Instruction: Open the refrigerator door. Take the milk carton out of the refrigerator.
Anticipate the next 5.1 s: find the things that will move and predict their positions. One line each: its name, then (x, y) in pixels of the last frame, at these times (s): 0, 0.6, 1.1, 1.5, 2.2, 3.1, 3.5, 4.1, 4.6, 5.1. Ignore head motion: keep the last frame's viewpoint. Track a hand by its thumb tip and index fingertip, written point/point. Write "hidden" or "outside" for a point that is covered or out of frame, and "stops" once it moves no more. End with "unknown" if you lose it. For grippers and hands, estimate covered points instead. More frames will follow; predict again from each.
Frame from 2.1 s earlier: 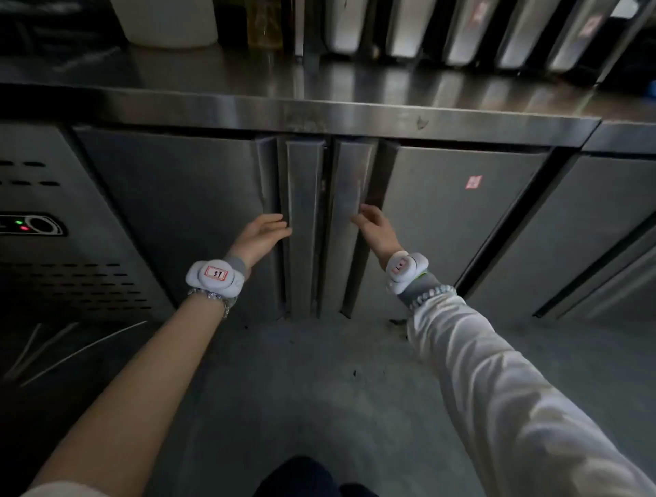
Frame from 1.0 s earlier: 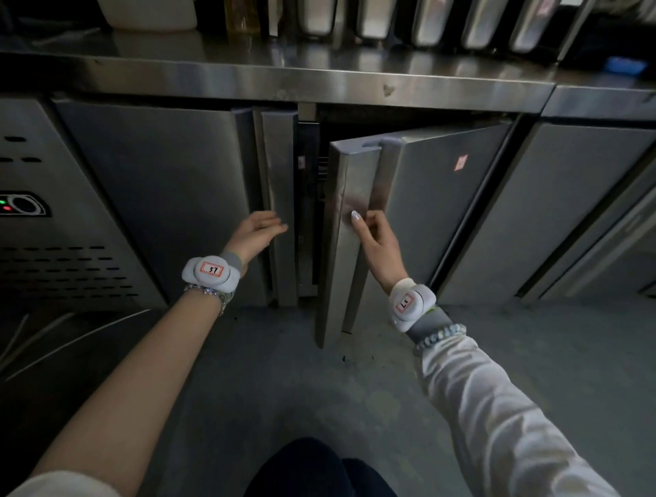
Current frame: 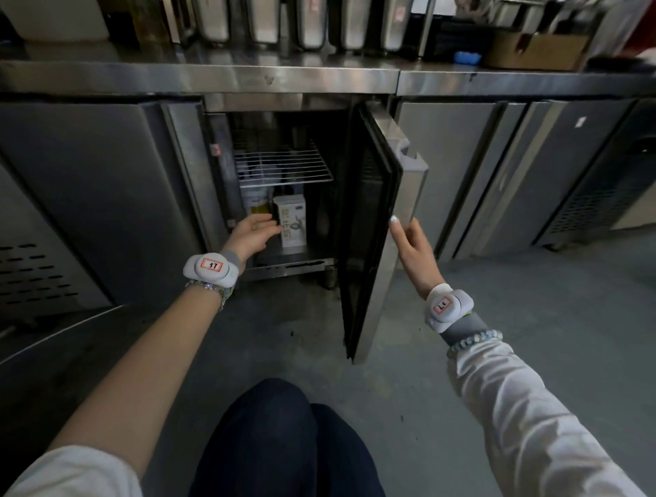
stainless steel refrigerator door: (377, 220) (395, 215) stops
left hand: (282, 229)/(274, 218) (273, 224)/(266, 215) (257, 222)/(248, 212) (267, 215)/(257, 201) (280, 224)/(269, 213) (288, 222)/(284, 215) (287, 223)/(280, 214) (289, 227)/(281, 214) (286, 217)/(275, 205) (278, 214)/(266, 198)
right hand: (390, 219)/(395, 237) (429, 153)/(449, 138) (314, 169)/(316, 154) (297, 195)/(304, 192) (292, 217)/(303, 216) (293, 227)/(300, 215) (293, 230)/(300, 214) (297, 232)/(304, 215) (298, 222)/(305, 207) (293, 219)/(301, 200)

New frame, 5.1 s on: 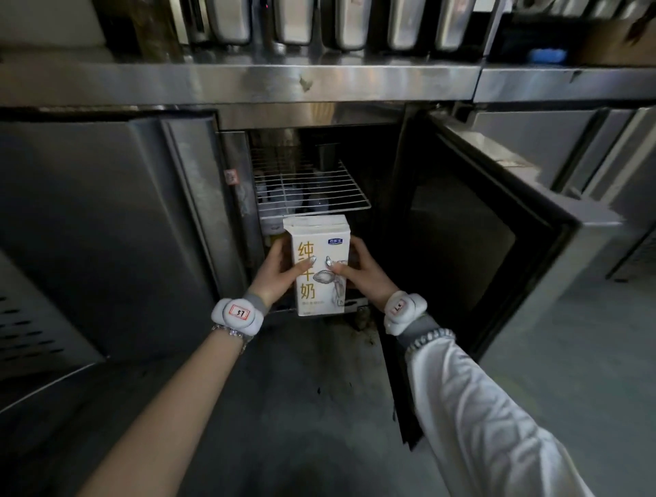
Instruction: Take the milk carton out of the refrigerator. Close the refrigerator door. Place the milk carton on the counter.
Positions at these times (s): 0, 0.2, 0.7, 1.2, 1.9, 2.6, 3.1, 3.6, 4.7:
stainless steel refrigerator door: (482, 251) (482, 251) (482, 251) (482, 251) (446, 252) (407, 230) (374, 196) (358, 184) (419, 137)
white milk carton: (319, 265) (325, 270) (323, 270) (333, 222) outside outside (135, 70) (151, 120) hidden
left hand: (313, 261)/(296, 237) (319, 264)/(300, 235) (320, 270)/(290, 223) (331, 222)/(281, 175) outside outside (121, 72)/(96, 24) (135, 118)/(119, 89) unknown
right hand: (332, 266)/(341, 239) (338, 268)/(347, 238) (339, 265)/(343, 234) (367, 219)/(367, 191) (636, 152)/(621, 156) (465, 160)/(427, 168) (312, 86)/(283, 139) (265, 170)/(282, 180) unknown

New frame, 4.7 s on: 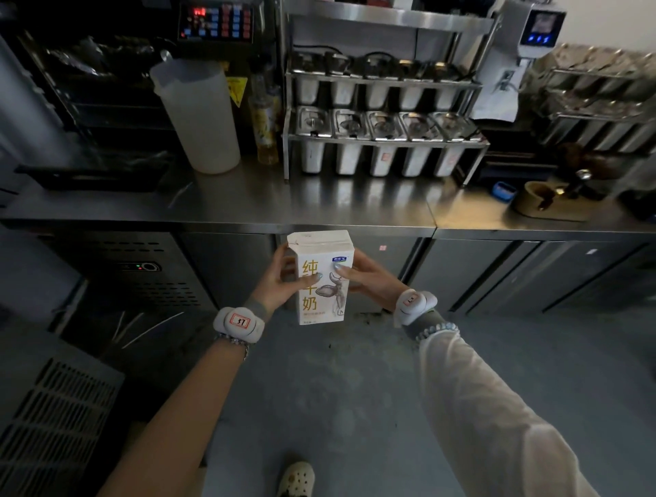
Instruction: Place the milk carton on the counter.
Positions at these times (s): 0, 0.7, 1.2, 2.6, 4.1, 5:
white milk carton: (323, 278) (338, 282) (304, 315) hidden hidden hidden
left hand: (319, 279)/(298, 244) (330, 287)/(304, 244) (291, 332)/(259, 268) unknown
right hand: (330, 266)/(326, 253) (350, 268)/(341, 246) (321, 305)/(308, 271) unknown

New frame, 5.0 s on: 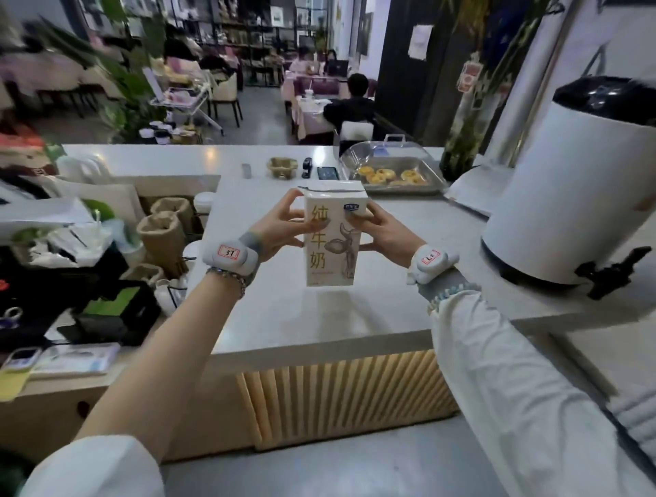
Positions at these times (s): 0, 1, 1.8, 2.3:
white milk carton: (333, 234) (293, 204) stops
left hand: (325, 225)/(317, 199) (286, 197)/(280, 176) (280, 185)/(274, 184) (278, 191)/(280, 193)
right hand: (348, 217)/(344, 202) (301, 190)/(298, 175) (320, 183)/(307, 186) (326, 203)/(313, 206)

